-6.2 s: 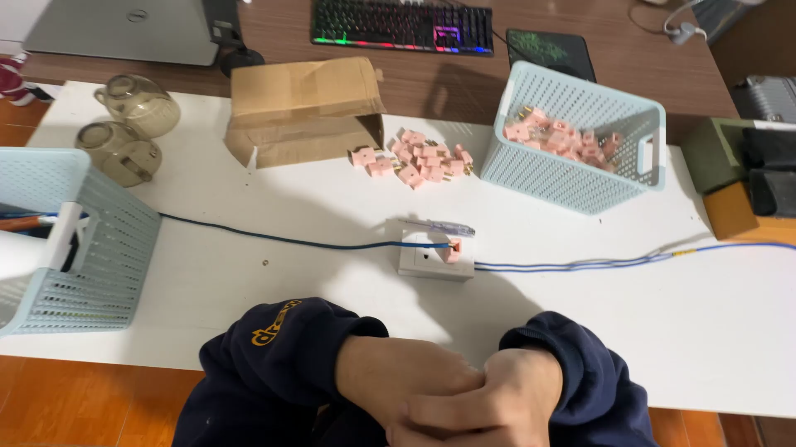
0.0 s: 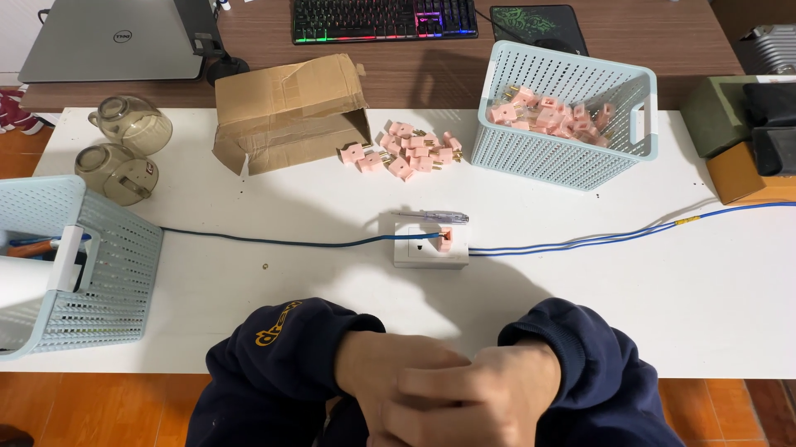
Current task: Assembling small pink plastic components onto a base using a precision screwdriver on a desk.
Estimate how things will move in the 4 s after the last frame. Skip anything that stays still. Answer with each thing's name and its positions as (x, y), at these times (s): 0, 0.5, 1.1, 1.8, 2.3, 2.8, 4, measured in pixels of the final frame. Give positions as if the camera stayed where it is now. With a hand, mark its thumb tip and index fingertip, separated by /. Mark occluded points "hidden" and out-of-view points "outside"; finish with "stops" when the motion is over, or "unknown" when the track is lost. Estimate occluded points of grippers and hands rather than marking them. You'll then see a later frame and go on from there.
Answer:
pink plug with blue cable: (445, 238) (445, 238) (445, 238) (452, 236) (462, 223) (428, 185) (428, 210)
white socket box: (430, 246) (430, 246) (430, 246) (430, 246) (433, 239) (436, 235) (462, 176)
left hand: (399, 388)/(415, 379) (394, 397)/(401, 390) (395, 351)/(396, 355) (424, 264)/(424, 216) (426, 260)/(413, 220) (402, 202)/(400, 201) (409, 209)/(405, 211)

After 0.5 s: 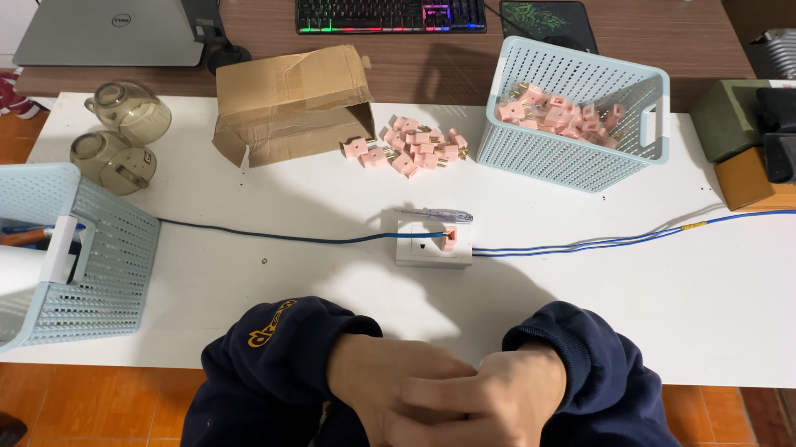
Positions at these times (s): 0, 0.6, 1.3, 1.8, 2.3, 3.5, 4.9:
pink plug with blue cable: (449, 237) (449, 237) (461, 243) (472, 230) (438, 190) (437, 216) (425, 222)
white socket box: (433, 245) (433, 245) (435, 249) (438, 241) (441, 239) (469, 179) (478, 181)
left hand: (400, 409)/(407, 400) (404, 363)/(404, 367) (428, 268)/(430, 219) (431, 263)/(418, 222) (408, 204)/(406, 204) (416, 212)/(411, 214) (412, 226)/(408, 216)

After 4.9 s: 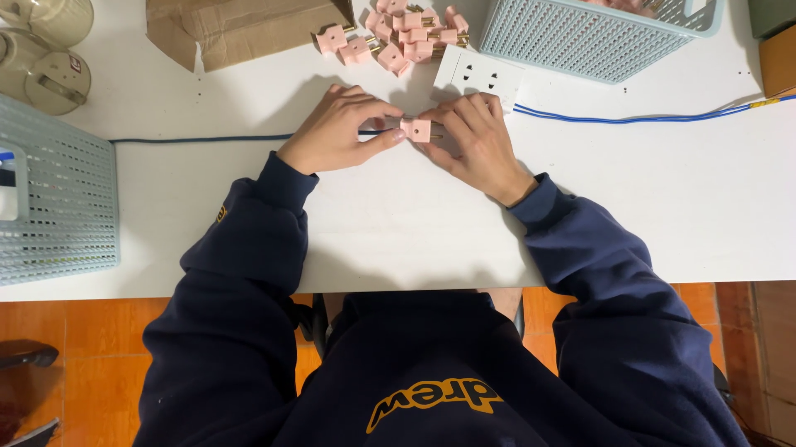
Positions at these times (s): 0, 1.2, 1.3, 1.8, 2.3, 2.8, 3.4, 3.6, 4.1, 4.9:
pink plug with blue cable: (417, 130) (419, 153) stops
clear-handled screwdriver: hidden (459, 97) (466, 97) (463, 103) (439, 119) (414, 129) (457, 137) (464, 139) (445, 148) (446, 148)
left hand: (401, 137)/(397, 127) (420, 161)/(406, 146) (420, 159)/(407, 146) (421, 159)/(408, 147) (422, 159)/(405, 150) (427, 165)/(405, 147) (422, 162)/(406, 149) stops
right hand: (417, 139)/(424, 117) (459, 112)/(479, 103) (468, 112)/(485, 100) (481, 121)/(486, 78) (455, 137)/(457, 96) (423, 129)/(414, 109) (443, 126)/(429, 109) (438, 134)/(426, 110) (431, 141)/(427, 118) (439, 137)/(429, 114)

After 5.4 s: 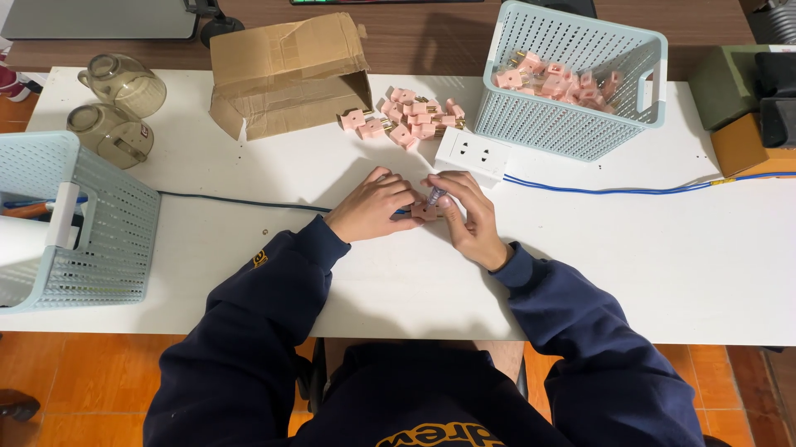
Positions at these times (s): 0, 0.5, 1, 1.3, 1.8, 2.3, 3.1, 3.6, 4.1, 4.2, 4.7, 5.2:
pink plug with blue cable: (424, 211) (420, 209) (420, 210) (420, 210) (422, 204) (411, 197) (400, 186) (397, 168) (392, 152) (391, 154) (397, 159) (402, 169)
clear-handled screwdriver: (435, 196) (430, 201) (431, 198) (430, 197) (477, 170) (474, 195) (446, 220) (431, 214) (429, 202) (429, 205) (417, 201) (449, 230)
left hand: (423, 223)/(414, 206) (424, 223)/(414, 208) (424, 224)/(414, 207) (424, 224)/(415, 204) (420, 209)/(422, 191) (401, 186)/(415, 179) (389, 173)/(401, 174) (395, 174)/(398, 158) (385, 160)/(389, 142) (387, 163)/(390, 143) (395, 167)/(398, 145) (401, 181)/(404, 161)
right hand: (438, 199)/(428, 179) (428, 207)/(425, 184) (431, 205)/(430, 181) (427, 206)/(427, 175) (479, 176)/(492, 147) (451, 177)/(444, 167) (437, 217)/(423, 210) (429, 208)/(416, 201) (432, 200)/(416, 194) (430, 203)/(412, 192) (404, 201)/(402, 195) (427, 252)/(424, 235)

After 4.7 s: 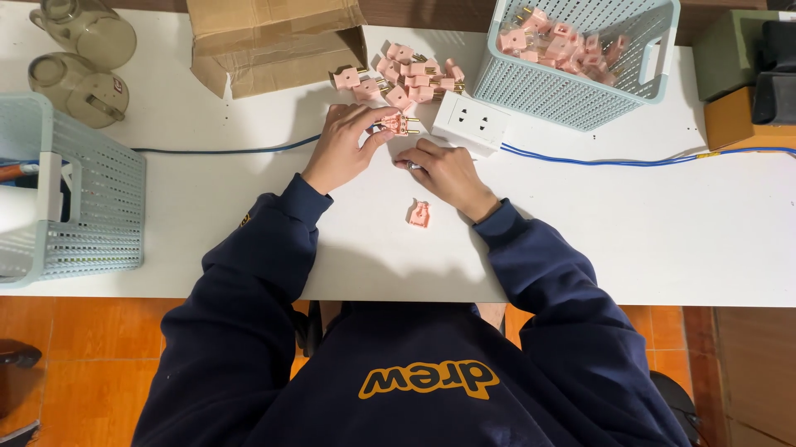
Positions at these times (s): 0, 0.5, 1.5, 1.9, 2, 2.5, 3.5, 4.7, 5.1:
pink plug with blue cable: (396, 124) (400, 134) (417, 174) stops
clear-handled screwdriver: (414, 166) (446, 199) (469, 139) (450, 149) (449, 151) (442, 154) (436, 159) (438, 161) (435, 165)
pink plug cover: (419, 215) (426, 207) (447, 170) stops
left hand: (394, 133)/(397, 109) (400, 147)/(402, 125) (421, 180)/(419, 173) (422, 182)/(417, 174) (422, 182)/(417, 173) (420, 182)/(416, 173) (422, 183)/(418, 167) stops
right hand: (401, 167)/(399, 161) (424, 220)/(421, 202) (461, 146)/(461, 130) (454, 152)/(451, 131) (454, 153)/(450, 128) (442, 158)/(445, 131) (430, 159)/(428, 141) (434, 168)/(436, 140) (432, 173)/(432, 147)

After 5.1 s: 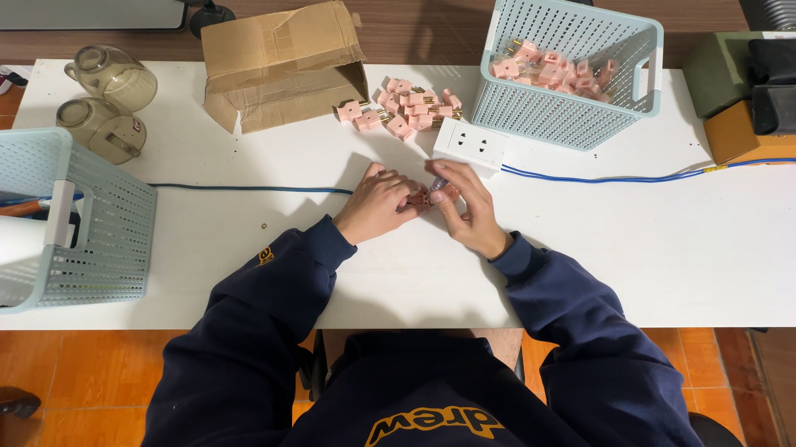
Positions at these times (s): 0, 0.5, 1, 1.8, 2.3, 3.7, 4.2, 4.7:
clear-handled screwdriver: (438, 185) (437, 184) (445, 178) (470, 156) (459, 165) (449, 171) (438, 171) (439, 171)
left hand: (423, 207)/(420, 191) (422, 205)/(420, 192) (427, 207)/(417, 196) (384, 185)/(381, 181) (417, 209)/(417, 195) (418, 205)/(419, 205) stops
right hand: (435, 193)/(433, 167) (430, 194)/(437, 161) (439, 186)/(445, 156) (461, 161)/(479, 131) (450, 170)/(464, 144) (452, 175)/(452, 154) (443, 173)/(439, 143) (446, 174)/(443, 144)

